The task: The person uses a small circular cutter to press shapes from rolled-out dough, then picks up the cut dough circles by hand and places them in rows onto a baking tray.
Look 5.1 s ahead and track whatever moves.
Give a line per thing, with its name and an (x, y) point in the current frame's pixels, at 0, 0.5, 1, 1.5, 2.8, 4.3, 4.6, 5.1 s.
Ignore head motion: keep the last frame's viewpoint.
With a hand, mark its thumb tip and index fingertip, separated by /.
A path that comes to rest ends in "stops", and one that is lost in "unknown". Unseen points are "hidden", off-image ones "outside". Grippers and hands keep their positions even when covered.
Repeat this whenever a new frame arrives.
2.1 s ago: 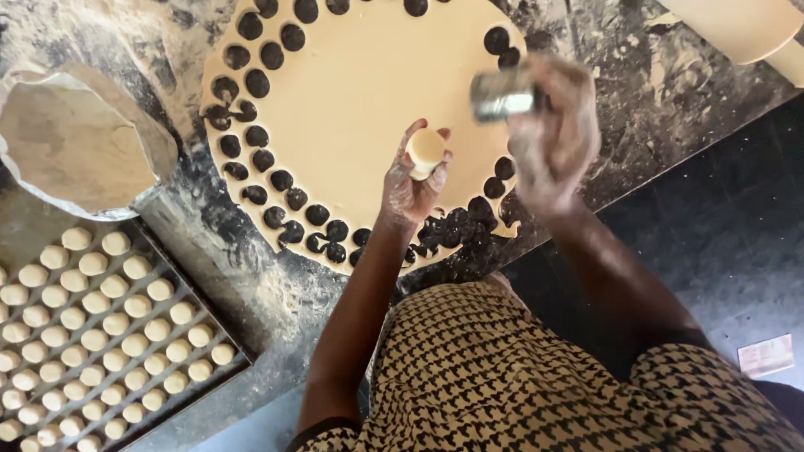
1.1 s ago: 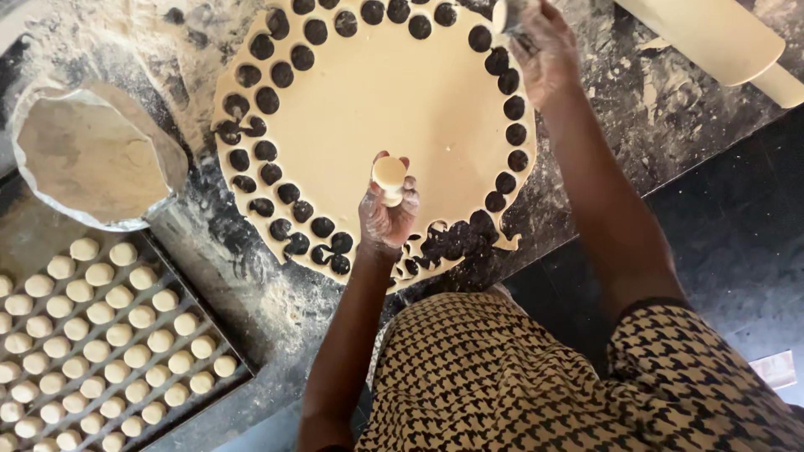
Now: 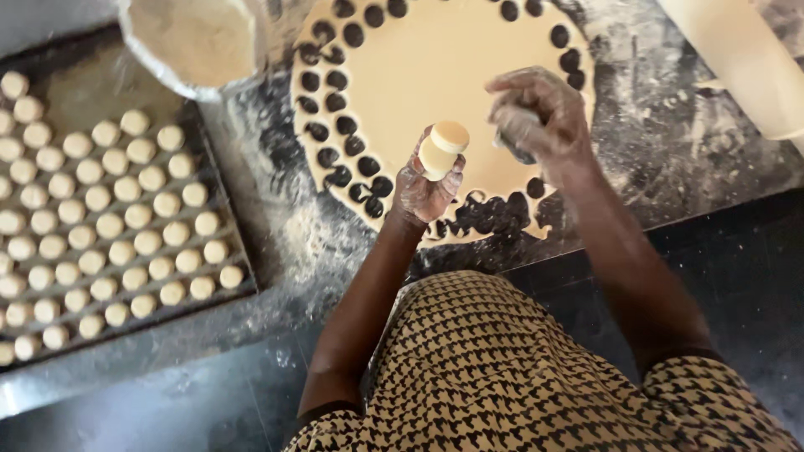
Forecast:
small round metal cutter: (518, 133) (358, 215) hidden hidden hidden hidden hidden hidden
stack of dough circles: (442, 148) (332, 238) (180, 298) (73, 317) (112, 285) (113, 297) (113, 293) (115, 263)
pale dough circle: hidden (322, 231) (189, 179) (210, 107) stops
pale dough circle: hidden hidden hidden hidden hidden (124, 95) (123, 99) (74, 98)
left hand: (414, 159)/(439, 128) (312, 247)/(330, 205) (160, 313)/(180, 275) (41, 342)/(70, 292) (94, 298)/(109, 262) (104, 308)/(111, 276) (106, 302)/(110, 272) (104, 260)/(116, 224)
right hand: (498, 110)/(493, 82) (351, 250)/(313, 217) (218, 200)/(209, 164) (239, 121)/(248, 79) (149, 263)/(128, 211) (159, 114)/(151, 71) (164, 112)/(149, 79) (138, 259)/(115, 218)

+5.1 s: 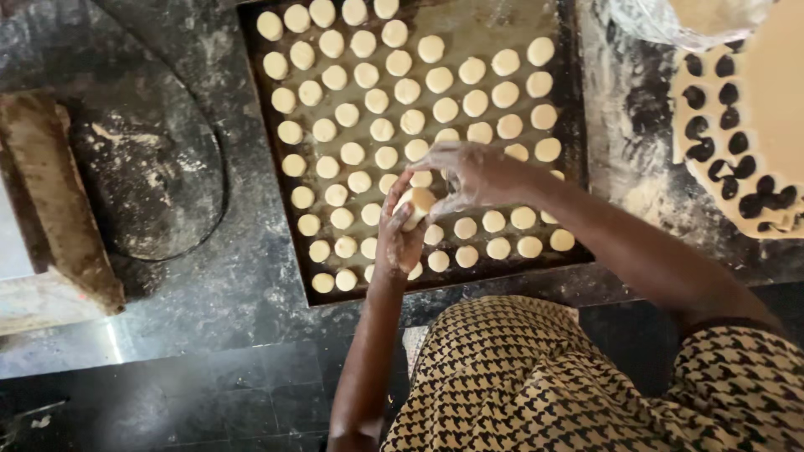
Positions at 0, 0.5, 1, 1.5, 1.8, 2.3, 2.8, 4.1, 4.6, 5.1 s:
stack of dough circles: (411, 210) (430, 173) (411, 194) (442, 182) (429, 194) (423, 200) (430, 192) (423, 206) (418, 215) (416, 209)
pale dough circle: (421, 201) (479, 79) (493, 41) stops
pale dough circle: hidden hidden hidden (485, 123) (521, 37) (519, 21) stops
left hand: (409, 206)/(410, 175) (424, 164)/(428, 149) (406, 190)/(408, 170) (448, 173)/(448, 153) (433, 186)/(435, 170) (422, 190)/(426, 175) (427, 185)/(431, 159) (421, 190)/(425, 165) (409, 195)/(418, 171) (414, 203)/(405, 159)
right hand: (434, 208)/(418, 169) (471, 104)/(474, 70) (476, 95)/(473, 46) (472, 153)/(473, 122) (501, 67)/(521, 25) (510, 43)/(516, 1) (477, 127)/(478, 81) (541, 26)/outside unknown

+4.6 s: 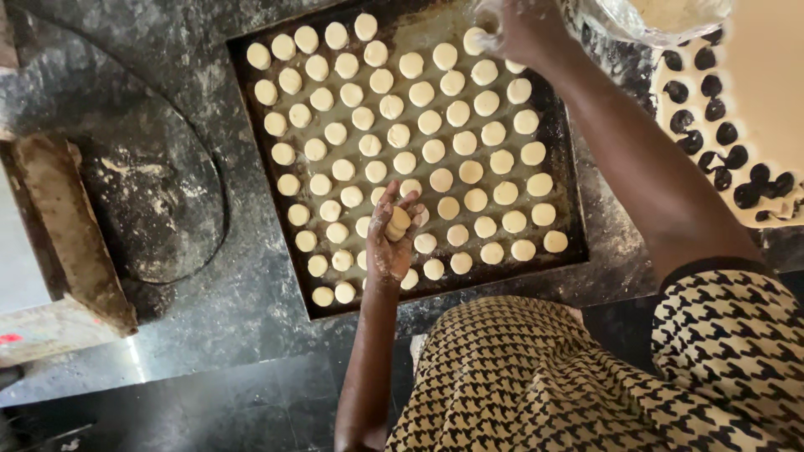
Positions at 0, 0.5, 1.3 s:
pale dough circle: (497, 27) (478, 34) (478, 34)
pale dough circle: hidden (398, 211) (408, 37)
left hand: (385, 205)/(395, 181) (389, 212)/(381, 171) (368, 216)/(378, 180)

